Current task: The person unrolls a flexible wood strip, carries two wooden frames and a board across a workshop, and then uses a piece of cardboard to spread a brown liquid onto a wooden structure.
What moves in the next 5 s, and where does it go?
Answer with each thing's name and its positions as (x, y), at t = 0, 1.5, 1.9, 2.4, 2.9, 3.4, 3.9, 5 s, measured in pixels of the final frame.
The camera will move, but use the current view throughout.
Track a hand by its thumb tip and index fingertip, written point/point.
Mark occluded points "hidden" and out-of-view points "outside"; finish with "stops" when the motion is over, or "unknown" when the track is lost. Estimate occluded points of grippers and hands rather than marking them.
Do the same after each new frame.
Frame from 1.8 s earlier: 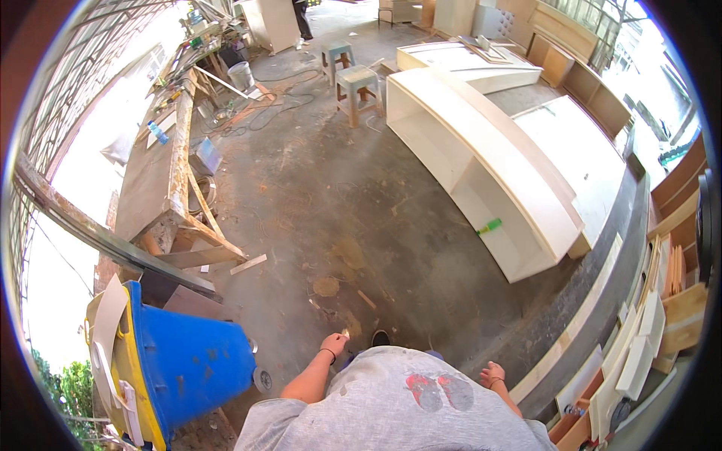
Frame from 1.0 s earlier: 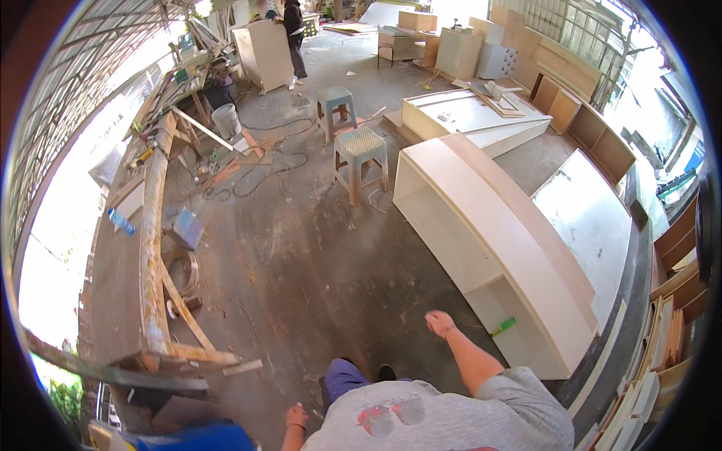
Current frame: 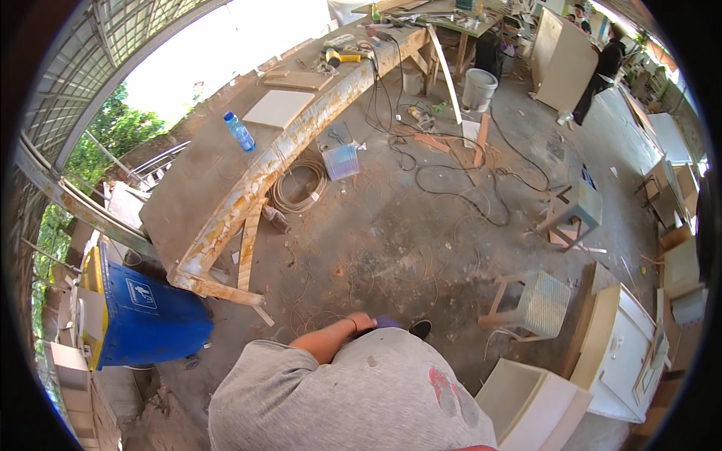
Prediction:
left hand: (379, 312)/(370, 317) (548, 201)/(540, 202) (556, 209)/(548, 208) (620, 219)/(615, 221) (630, 221)/(625, 221) (636, 247)/(633, 244) (668, 260)/(664, 260) (667, 334)/(663, 333)
right hand: (447, 396)/(446, 403) (565, 269)/(560, 274) (596, 290)/(592, 292) (596, 294)/(591, 298) (645, 289)/(642, 291) (639, 314)/(636, 317) (651, 315)/(649, 317) (655, 365)/(650, 364)

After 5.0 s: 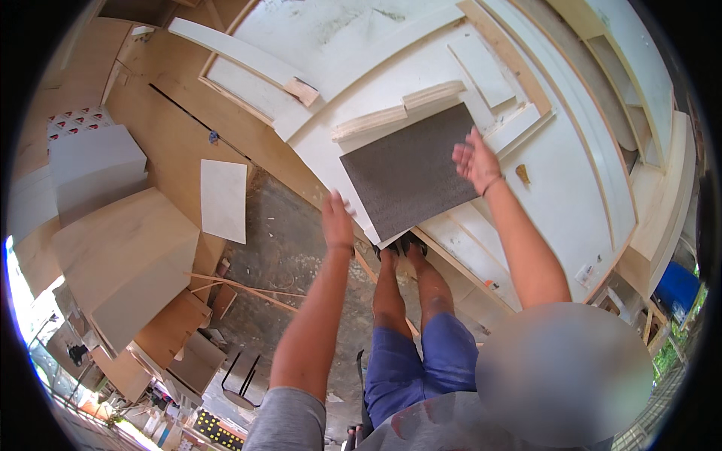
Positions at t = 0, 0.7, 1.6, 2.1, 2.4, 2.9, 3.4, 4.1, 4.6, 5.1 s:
wooden frame with white edging: (370, 125) (376, 140) (383, 153) (382, 157) (383, 158) (383, 157) (384, 160) (386, 174) (376, 188) (375, 192)
wooden frame with white edging: (434, 98) (433, 110) (446, 118) (457, 151) (458, 155) (457, 155) (452, 157) (448, 160) (438, 168) (436, 172)
dark gray laminate board: (412, 171) (412, 171) (412, 171) (412, 171) (412, 171) (412, 171) (418, 173) (415, 178) (410, 186) (411, 189)
left hand: (334, 193)/(335, 195) (331, 147)/(335, 154) (351, 157)/(354, 164) (354, 166)/(350, 174) (359, 168)/(348, 173) (361, 173)/(342, 169) (366, 184)/(349, 181) (371, 198)/(355, 195) (362, 206)/(343, 201) (361, 213)/(349, 210)
right hand: (472, 130)/(465, 138) (456, 103)/(475, 109) (476, 132)/(474, 128) (482, 165)/(481, 160) (477, 167)/(482, 168) (477, 160)/(492, 151) (476, 163)/(489, 158) (474, 167)/(487, 163) (466, 173)/(479, 158) (462, 178)/(477, 170)

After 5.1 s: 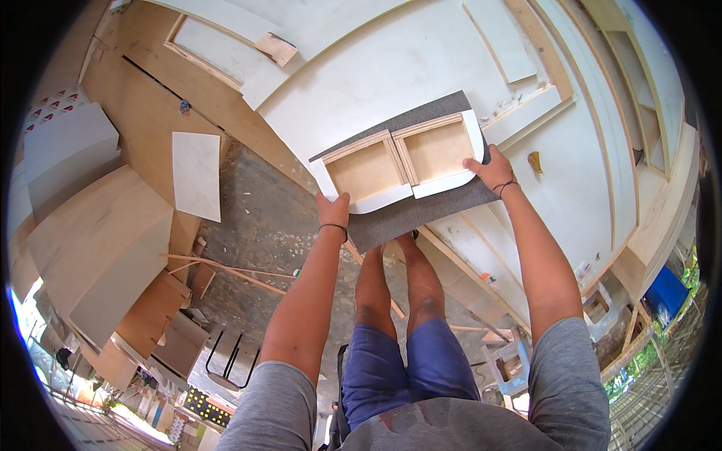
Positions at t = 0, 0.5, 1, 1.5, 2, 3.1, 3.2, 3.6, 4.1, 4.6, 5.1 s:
wooden frame with white edging: (363, 171) (324, 268) (330, 371) (393, 427) (444, 433) (534, 406) (540, 400) (568, 367) (590, 367) (596, 359) (611, 342)
wooden frame with white edging: (439, 152) (419, 234) (377, 348) (361, 420) (380, 445) (474, 441) (481, 434) (439, 409) (452, 397) (505, 441) (548, 428)
dark gray laminate board: (407, 173) (370, 259) (348, 387) (388, 443) (426, 450) (510, 436) (516, 430) (545, 393) (587, 382) (595, 375) (613, 354)
left hand: (346, 195)/(333, 190) (309, 293)/(294, 283) (328, 392)/(318, 383) (406, 435)/(401, 428) (474, 429)/(477, 422) (554, 402)/(556, 394) (559, 396)/(561, 387) (580, 366)/(583, 356) (590, 366)/(585, 365) (594, 360)/(591, 356) (607, 343)/(605, 342)
right hand: (467, 162)/(484, 154) (461, 239)/(470, 220) (422, 348)/(419, 317) (359, 427)/(346, 418) outside/(363, 446) outside/(458, 446) (468, 446)/(464, 441) (429, 418)/(426, 410) (441, 402)/(444, 398) (502, 439)/(510, 436) (542, 433)/(539, 435)

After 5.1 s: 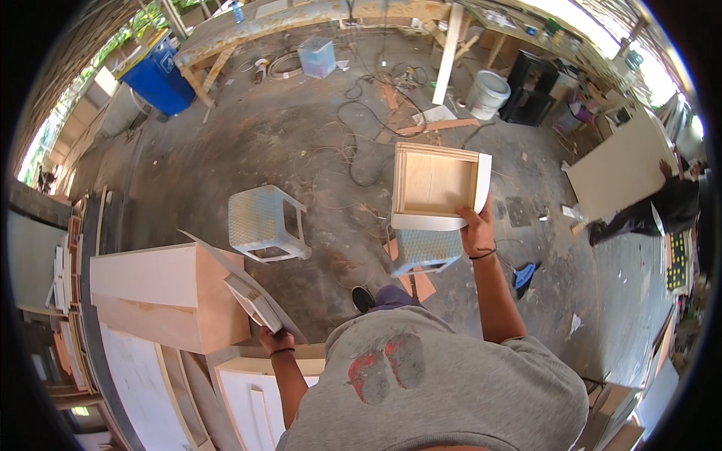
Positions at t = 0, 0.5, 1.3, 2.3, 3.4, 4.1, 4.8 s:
wooden frame with white edging: (253, 302) (242, 249) (232, 140) (207, 77) (199, 58) (201, 44) (197, 38)
wooden frame with white edging: (440, 187) (383, 99) (319, 18) (280, 9) (279, 5) (297, 5) (288, 9)
dark gray laminate board: (243, 276) (231, 232) (235, 123) (214, 69) (210, 51) (211, 40) (207, 32)
left hand: (265, 323)/(267, 311) (252, 267)/(254, 259) (236, 156)/(237, 155) (208, 86)/(207, 90) (196, 65)/(196, 68) (194, 50)/(196, 52) (192, 44)/(194, 46)
right hand: (461, 209)/(469, 186) (411, 106)/(412, 97) (327, 36)/(320, 36) (292, 11)/(290, 14) (282, 1)/(294, 1) (298, 5)/(309, 4) (292, 9)/(302, 5)

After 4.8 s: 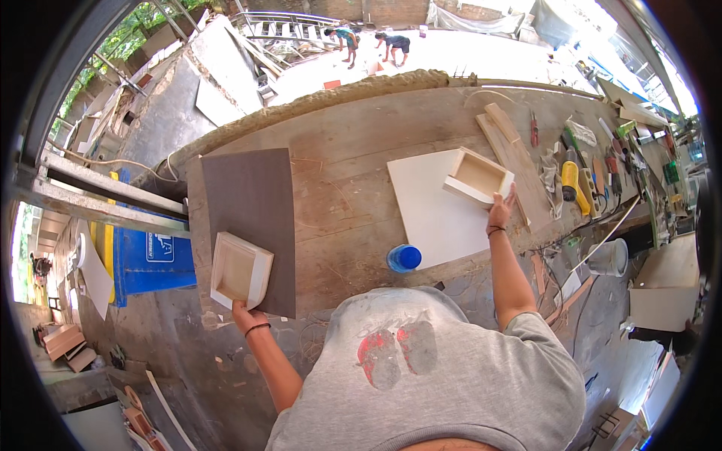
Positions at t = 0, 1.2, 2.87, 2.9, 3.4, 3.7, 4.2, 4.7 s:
wooden frame with white edging: (240, 272) (257, 255) (373, 189) (377, 186) (523, 171) (509, 174) stops
wooden frame with white edging: (478, 178) (465, 136) (464, 143) stops
dark gray laminate board: (250, 225) (291, 216) (423, 192) (424, 192) (420, 200) (417, 204) (407, 209) (403, 207)
left hand: (242, 297)/(242, 289) (256, 285)/(255, 275) (353, 191)/(343, 187) (356, 189)/(346, 187) (368, 192)/(346, 180) (359, 200)/(341, 189) (347, 226)/(331, 213) (378, 308)/(375, 260)
right hand: (497, 194)/(513, 182) (480, 147)/(492, 148) (406, 188)/(415, 173) (411, 186)/(420, 172) (517, 184)/(508, 185) (502, 195)/(497, 199) (455, 247)/(472, 232) (455, 233)/(470, 232)

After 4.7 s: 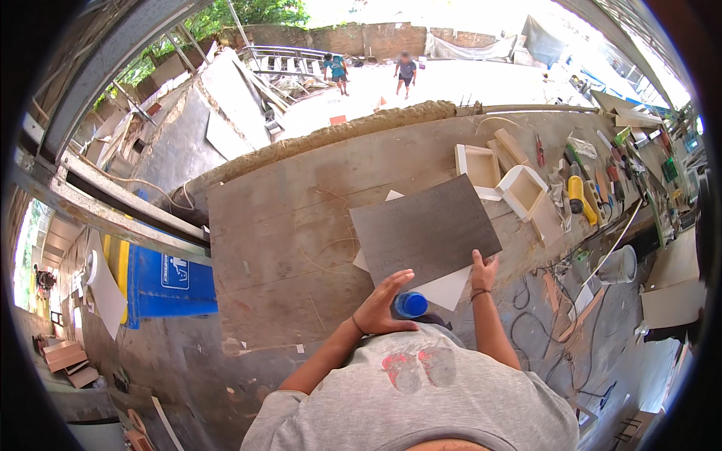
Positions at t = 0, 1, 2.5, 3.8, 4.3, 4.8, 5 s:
dark gray laminate board: (425, 231) (423, 238) (390, 255) (378, 266) (378, 266) hidden hidden
blue plastic water bottle: (410, 304) (253, 257) (251, 256) (251, 256) (251, 256) hidden hidden
left hand: (417, 322)/(413, 276) (259, 254)/(241, 249) (352, 332)/(337, 313) (376, 433)/(379, 434) (333, 424)/(332, 422) (353, 416)/(354, 412) (348, 427)/(349, 422)
right hand: (476, 251)/(489, 250) (479, 269)/(482, 267) (462, 253)/(463, 252) (450, 345)/(451, 343) (429, 359)/(432, 357) (394, 270)/(402, 269) (374, 272)/(384, 261)

